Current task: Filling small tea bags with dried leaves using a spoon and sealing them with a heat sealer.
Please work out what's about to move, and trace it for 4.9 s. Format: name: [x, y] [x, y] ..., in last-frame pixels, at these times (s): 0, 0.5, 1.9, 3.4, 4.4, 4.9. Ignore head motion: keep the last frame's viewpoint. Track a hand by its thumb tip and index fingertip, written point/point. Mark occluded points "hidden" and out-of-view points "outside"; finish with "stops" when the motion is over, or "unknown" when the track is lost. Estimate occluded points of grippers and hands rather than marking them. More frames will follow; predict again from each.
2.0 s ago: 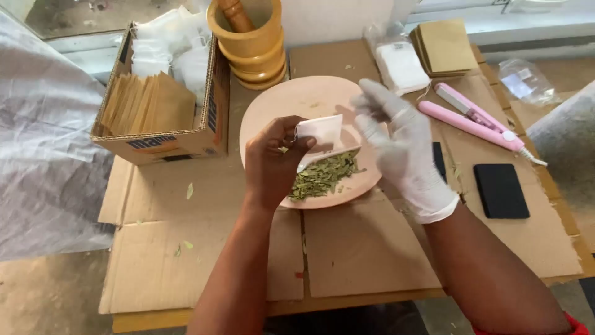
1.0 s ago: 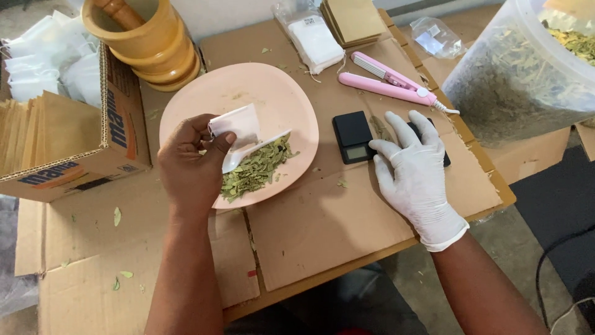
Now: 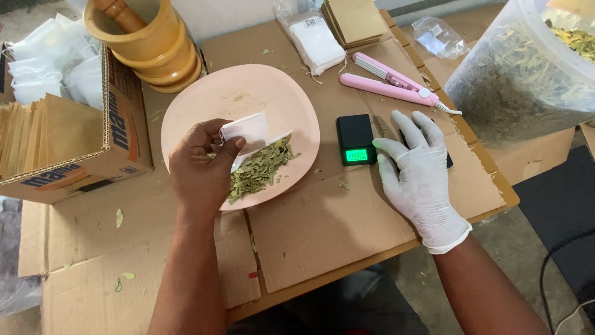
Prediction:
white tea bag: [246, 133] [245, 133] [247, 134] [358, 118] [352, 121] [353, 121]
left hand: [241, 139]/[230, 125] [240, 138]/[228, 125] [242, 139]/[231, 125] [267, 147]/[261, 134] stops
right hand: [384, 156]/[377, 143] [382, 157]/[379, 143] [360, 165]/[369, 129] [366, 106]/[368, 98] [367, 118]/[370, 96] [385, 110]/[383, 96]

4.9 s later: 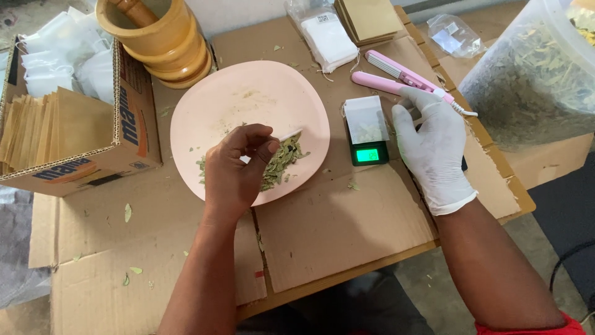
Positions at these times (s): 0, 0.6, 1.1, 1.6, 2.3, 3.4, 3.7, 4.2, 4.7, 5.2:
white tea bag: [365, 120] [365, 120] [365, 120] [365, 120] [364, 122] [227, 141] [221, 129] stops
pink heat sealer: [403, 79] [403, 79] [403, 79] [403, 79] [403, 79] [403, 79] [403, 79] [402, 80] [403, 79] [362, 70]
left hand: [274, 144]/[268, 133] [273, 143]/[269, 133] [273, 142]/[270, 133] [272, 143]/[269, 134] [273, 142]/[269, 132] [229, 140]/[226, 134] [213, 128]/[212, 122] stops
right hand: [399, 109]/[397, 95] [402, 107]/[400, 90] [401, 108]/[400, 91] [401, 108]/[399, 91] [359, 99]/[345, 95] [242, 120]/[221, 142] [313, 90]/[294, 68] [391, 85]/[397, 65] [392, 95]/[407, 86] [367, 90]/[363, 61]

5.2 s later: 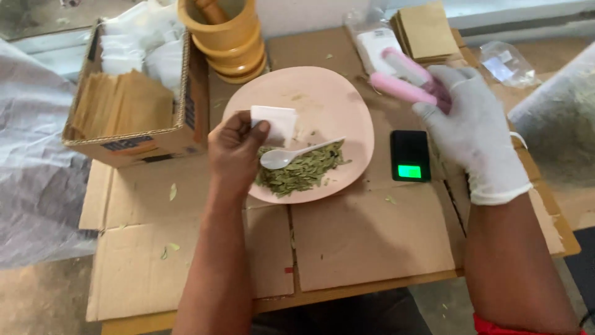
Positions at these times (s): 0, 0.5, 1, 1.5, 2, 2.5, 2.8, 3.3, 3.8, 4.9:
white tea bag: [275, 126] [287, 129] [288, 133] [290, 135] [291, 136] stops
pink heat sealer: [423, 87] [302, 126] [306, 127] [309, 126] stops
left hand: [268, 123]/[267, 118] [278, 129]/[279, 120] [282, 129]/[283, 122] [282, 130]/[284, 124] [283, 130]/[285, 125] [283, 131]/[285, 126] [284, 131]/[286, 125] stops
right hand: [421, 107]/[420, 79] [318, 143]/[314, 123] [321, 142]/[316, 119] [322, 141]/[317, 117] [323, 142]/[317, 120] [322, 139]/[315, 118] [323, 139]/[317, 125] [321, 142]/[316, 118] [323, 142]/[317, 123] [324, 139]/[316, 122]

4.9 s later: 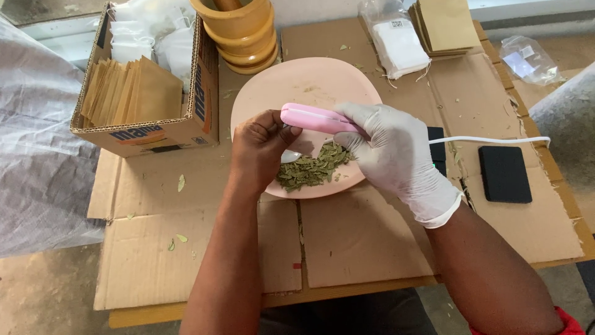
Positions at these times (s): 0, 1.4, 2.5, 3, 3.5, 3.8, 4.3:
left hand: [301, 127]/[302, 121] [299, 128]/[297, 105] [308, 129]/[303, 107] [309, 132]/[306, 115] [307, 131]/[305, 122] stops

